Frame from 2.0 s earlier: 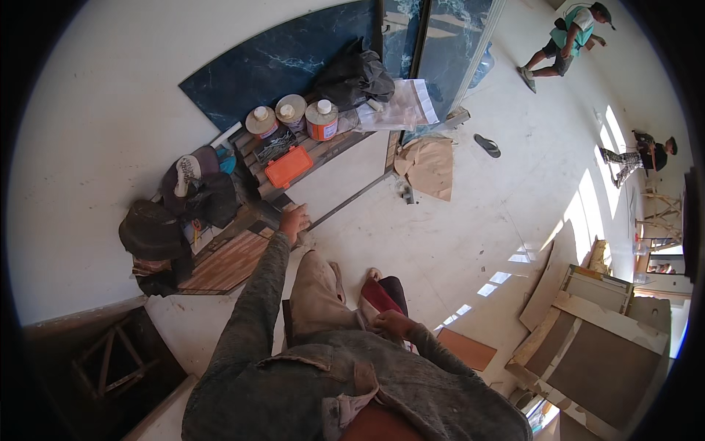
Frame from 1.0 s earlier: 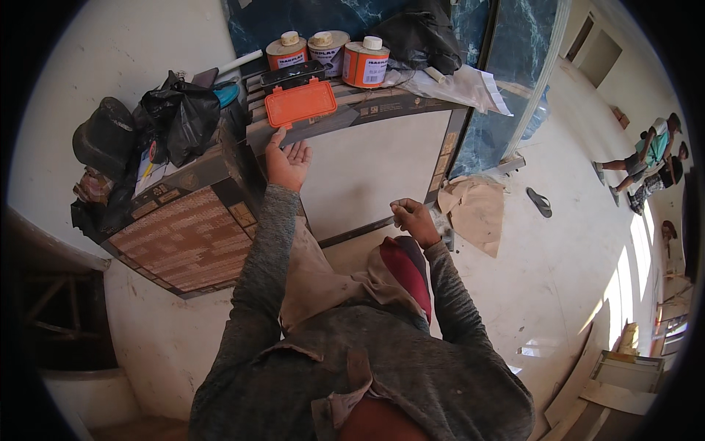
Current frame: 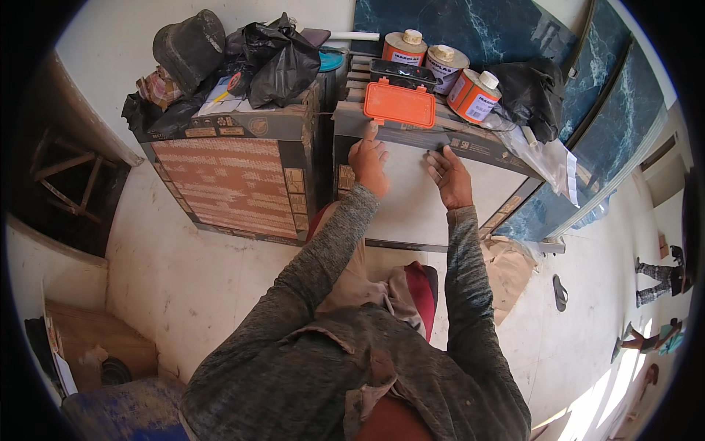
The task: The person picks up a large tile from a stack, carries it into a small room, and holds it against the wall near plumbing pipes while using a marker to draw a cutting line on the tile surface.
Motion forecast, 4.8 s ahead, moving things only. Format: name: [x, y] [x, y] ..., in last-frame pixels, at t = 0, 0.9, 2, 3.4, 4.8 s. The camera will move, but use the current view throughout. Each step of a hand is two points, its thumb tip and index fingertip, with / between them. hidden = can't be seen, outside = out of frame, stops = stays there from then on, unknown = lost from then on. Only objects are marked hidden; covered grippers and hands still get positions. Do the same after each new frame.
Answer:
large light grey tile: [410, 198] [410, 198] [410, 198] [410, 198] [428, 193]
dark cardboard tile box: [424, 138] [455, 117] [467, 136] [438, 139] [457, 140]
left hand: [373, 125]/[370, 136] [389, 85]/[386, 89] [355, 136]/[353, 127] [352, 134]/[353, 119] [326, 145]/[328, 122]
right hand: [449, 150]/[442, 150] [478, 130]/[477, 130] [531, 176]/[544, 178] [401, 267]/[398, 266] [508, 200]/[524, 202]

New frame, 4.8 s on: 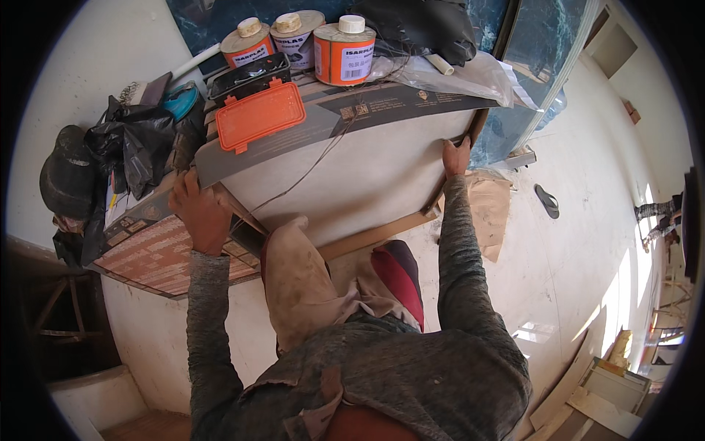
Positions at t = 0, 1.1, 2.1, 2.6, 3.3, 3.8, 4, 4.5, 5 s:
large light grey tile: [347, 182] [356, 192] [400, 217] [194, 401] hidden hidden hidden hidden hidden
dark cardboard tile box: [347, 115] [333, 133] [333, 133] [333, 133] [333, 133] hidden hidden hidden hidden
left hand: [215, 194]/[205, 171] [230, 201]/[213, 190] [241, 264]/[222, 257] unknown
right hand: [448, 140]/[468, 134] [481, 153]/[479, 149] [549, 166]/[541, 168] [644, 143]/[601, 138] unknown

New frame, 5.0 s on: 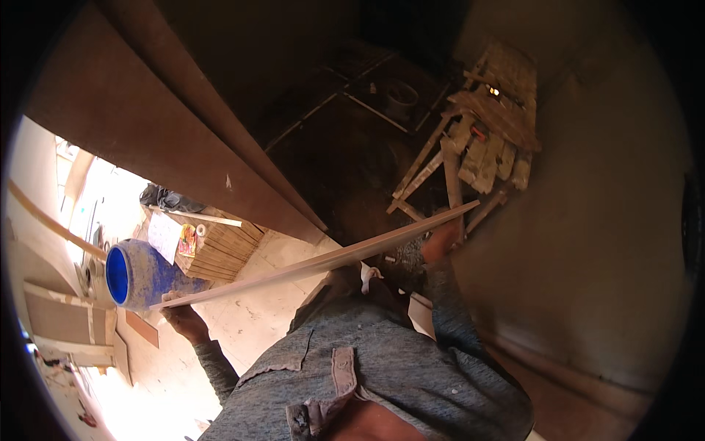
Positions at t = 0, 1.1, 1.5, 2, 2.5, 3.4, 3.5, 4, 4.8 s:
large light grey tile: [325, 262] [312, 161] [295, 126] [278, 120] [245, 101] [250, 132] [249, 138] [255, 157] [255, 162]
left hand: [158, 309]/[170, 295] [256, 315]/[266, 300] [278, 275]/[286, 260] [300, 238]/[301, 232] [282, 166]/[280, 161] [304, 182]/[294, 180] [299, 183]/[290, 179] [291, 193]/[291, 203] [293, 204]/[285, 211]
right hand: [453, 214]/[447, 208] [339, 88]/[337, 88] [304, 65]/[300, 73] [267, 68]/[268, 76] [229, 77]/[235, 81] [221, 111]/[223, 116] [222, 117]/[221, 124] [221, 129]/[217, 133] [223, 135]/[219, 138]

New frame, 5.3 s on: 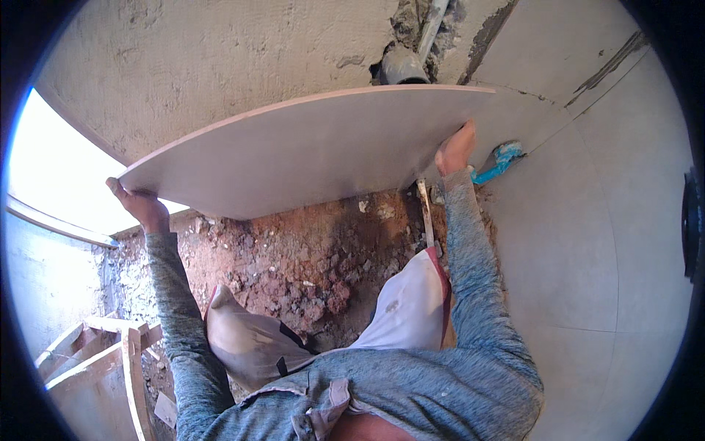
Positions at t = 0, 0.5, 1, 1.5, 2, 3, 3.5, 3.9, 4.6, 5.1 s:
large light grey tile: [314, 152] [317, 145] [329, 142] [325, 142] [326, 142] [348, 140] [346, 161] [340, 169] [342, 143] [342, 134]
left hand: [110, 186]/[126, 168] [113, 169]/[125, 152] [117, 159]/[124, 142] [114, 150]/[128, 134] [115, 150]/[128, 134] [111, 156]/[123, 139] [99, 203]/[105, 186] [105, 211]/[117, 191] [107, 165]/[116, 151] [111, 149]/[116, 142]
right hand: [470, 118]/[454, 109] [469, 115]/[452, 107] [476, 114]/[455, 112] [476, 115]/[457, 120] [473, 116]/[455, 112] [445, 138]/[441, 145] [458, 162]/[451, 163] [461, 169]/[450, 164] [458, 146]/[446, 149] [456, 140]/[445, 142]

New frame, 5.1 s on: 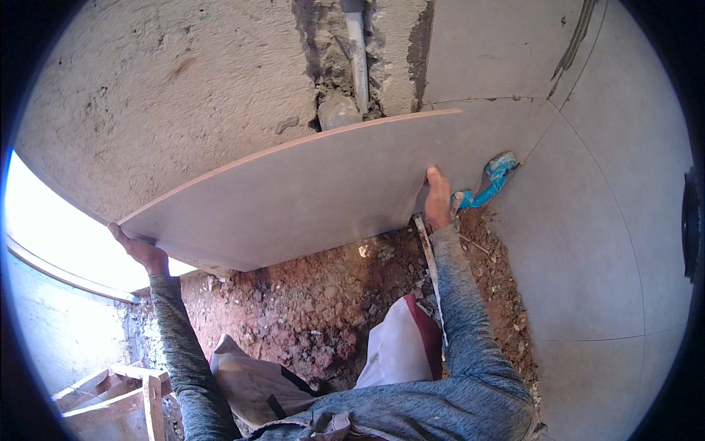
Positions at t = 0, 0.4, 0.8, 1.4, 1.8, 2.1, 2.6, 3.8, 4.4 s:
large light grey tile: [306, 193] [304, 192] [304, 191] [299, 197] [297, 197] [298, 196] [300, 197] [280, 204] [286, 202]
left hand: [112, 227]/[118, 217] [117, 228]/[114, 220] [115, 229]/[114, 220] [113, 229]/[118, 221] [114, 226]/[125, 219] [113, 224]/[124, 220] [114, 225]/[126, 220] [144, 174]/[147, 184] [202, 149]/[199, 177]
right hand: [432, 170]/[422, 175] [430, 168]/[419, 172] [429, 169]/[418, 171] [434, 168]/[430, 166] [432, 161]/[435, 155] [431, 160]/[436, 152] [445, 153]/[453, 141] [376, 97]/[392, 116] [380, 97]/[394, 113]

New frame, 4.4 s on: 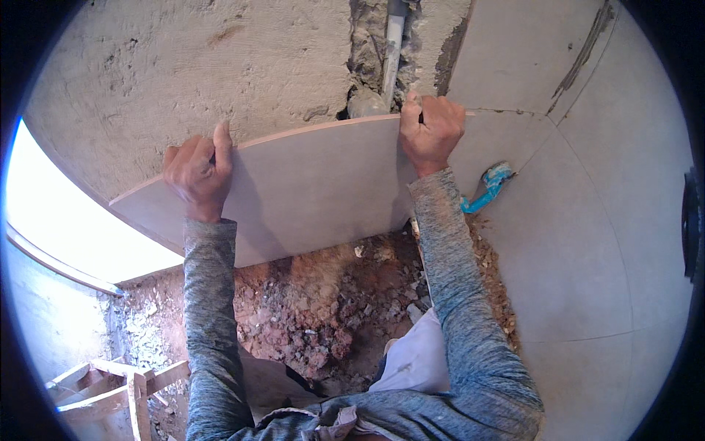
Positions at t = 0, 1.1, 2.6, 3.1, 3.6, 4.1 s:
large light grey tile: [308, 190] [325, 182] [348, 181] [346, 182] [330, 186] [324, 184]
right hand: [407, 97]/[417, 114] [473, 80]/[463, 84] [488, 97]/[477, 99] [474, 94]/[467, 99] [446, 94]/[444, 96] [444, 94]/[441, 95]

